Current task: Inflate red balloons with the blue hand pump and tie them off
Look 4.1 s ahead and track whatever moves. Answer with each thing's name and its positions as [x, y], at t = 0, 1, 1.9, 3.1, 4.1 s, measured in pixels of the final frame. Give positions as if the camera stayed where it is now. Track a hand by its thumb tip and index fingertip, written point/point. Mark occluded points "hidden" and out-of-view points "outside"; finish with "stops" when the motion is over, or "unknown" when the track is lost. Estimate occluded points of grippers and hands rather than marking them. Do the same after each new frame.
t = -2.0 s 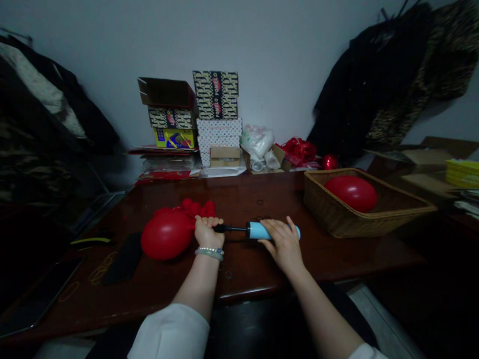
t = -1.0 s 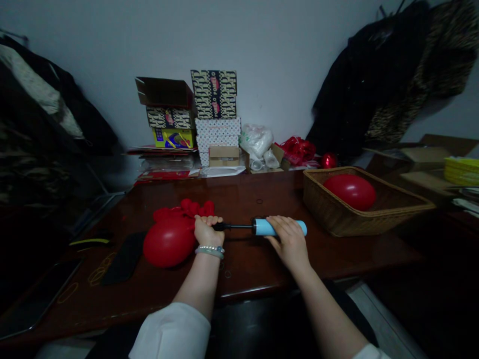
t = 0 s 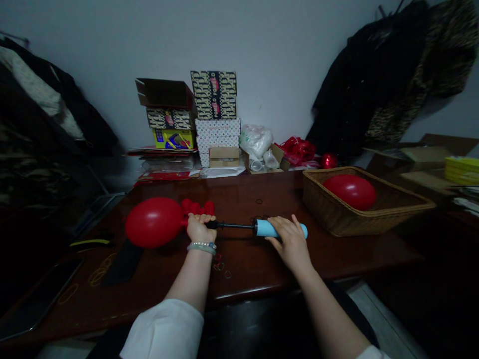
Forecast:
red balloon: [154, 222] [152, 222] [172, 234] [164, 236] [168, 228]
left hand: [192, 213]/[196, 221] [190, 207]/[195, 217] [206, 209]/[211, 218] [200, 216]/[208, 225] [202, 210]/[208, 219]

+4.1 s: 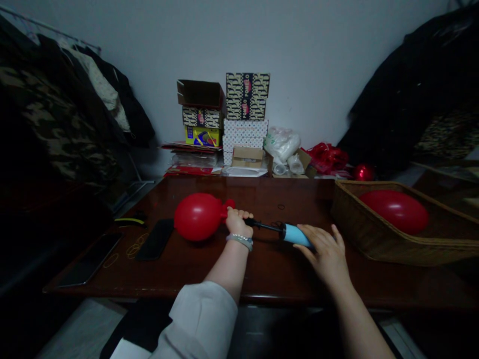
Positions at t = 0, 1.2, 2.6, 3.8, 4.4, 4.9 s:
red balloon: [198, 217] [193, 222] [188, 224] [201, 223] [187, 221] [201, 219]
blue hand pump: [292, 234] [291, 234] [290, 234] [281, 235] [291, 235] [280, 236]
left hand: [230, 206]/[236, 215] [224, 207]/[229, 215] [223, 210]/[226, 217] [234, 210]/[240, 219] [220, 208]/[225, 216] [237, 211]/[242, 221]
right hand: [297, 244]/[299, 226] [298, 243]/[299, 227] [296, 243]/[297, 226] [285, 244]/[286, 228] [298, 244]/[299, 226] [283, 245]/[284, 228]

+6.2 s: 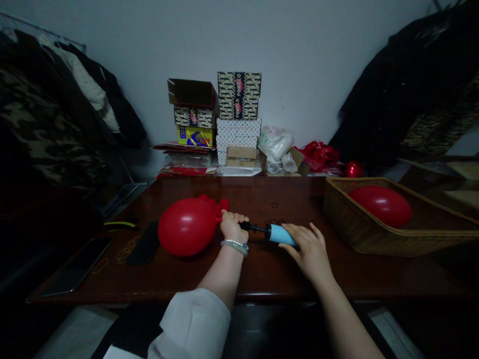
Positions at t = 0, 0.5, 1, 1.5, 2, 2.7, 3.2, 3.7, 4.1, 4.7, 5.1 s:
right hand: [282, 244]/[283, 226] [283, 244]/[285, 226] [287, 242]/[288, 225] [282, 242]/[282, 226] [289, 242]/[289, 225] [279, 243]/[279, 227] [293, 241]/[294, 224] [285, 239]/[286, 223] [278, 240]/[279, 225] [292, 240]/[293, 224] [281, 241]/[281, 225]

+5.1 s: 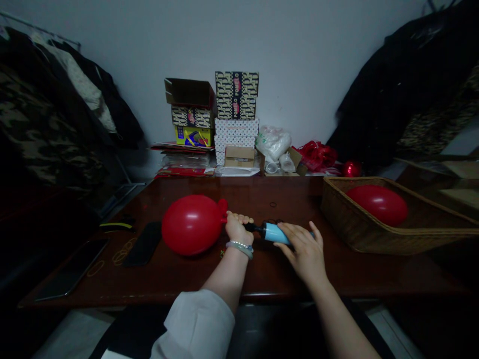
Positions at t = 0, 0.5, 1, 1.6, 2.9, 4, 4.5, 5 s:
red balloon: [192, 225] [174, 225] [172, 224] [170, 223] [180, 225] [181, 226] [183, 226] [185, 224]
blue hand pump: [273, 233] [287, 230] [273, 233] [286, 231] [285, 231] [282, 231] [281, 231] [274, 232]
left hand: [229, 210]/[236, 220] [212, 209]/[217, 217] unknown
right hand: [279, 241]/[279, 225] [297, 240]/[297, 223] [279, 241]/[279, 225] [296, 240]/[297, 223] [293, 240]/[294, 223] [290, 240]/[290, 224] [288, 241]/[288, 224] [280, 241]/[280, 224]

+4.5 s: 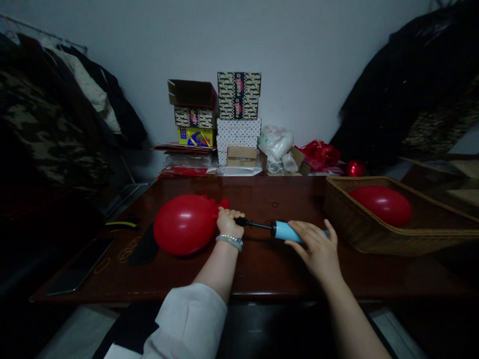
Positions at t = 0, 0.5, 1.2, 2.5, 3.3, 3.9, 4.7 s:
red balloon: [185, 224] [187, 223] [174, 244] [177, 226] [190, 231] [175, 224] [178, 225]
blue hand pump: [282, 230] [275, 232] [282, 231] [292, 229] [278, 229] [290, 229] [285, 229]
right hand: [288, 240]/[289, 223] [281, 240]/[281, 224] [287, 240]/[289, 222] [300, 239]/[301, 222] [283, 239]/[285, 223] [296, 238]/[298, 221] [291, 239]/[292, 221]

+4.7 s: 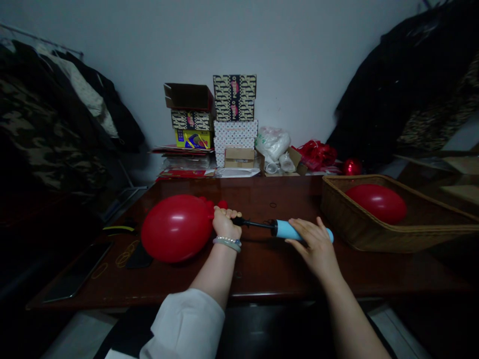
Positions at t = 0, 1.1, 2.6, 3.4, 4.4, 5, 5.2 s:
red balloon: [177, 228] [176, 233] [177, 219] [182, 232] [191, 231] [191, 233] [191, 241]
blue hand pump: [283, 229] [283, 229] [285, 229] [284, 229] [276, 235] [279, 242] [280, 242]
left hand: [216, 205]/[223, 215] [216, 203]/[221, 213] [218, 202]/[225, 211] [221, 202]/[228, 211] [230, 208]/[239, 219] [231, 215]/[241, 225] [233, 216]/[242, 224]
right hand: [289, 239]/[289, 222] [290, 241]/[291, 223] [289, 239]/[291, 222] [289, 240]/[291, 222] [272, 243]/[274, 221] [266, 245]/[265, 228] [267, 243]/[266, 233]

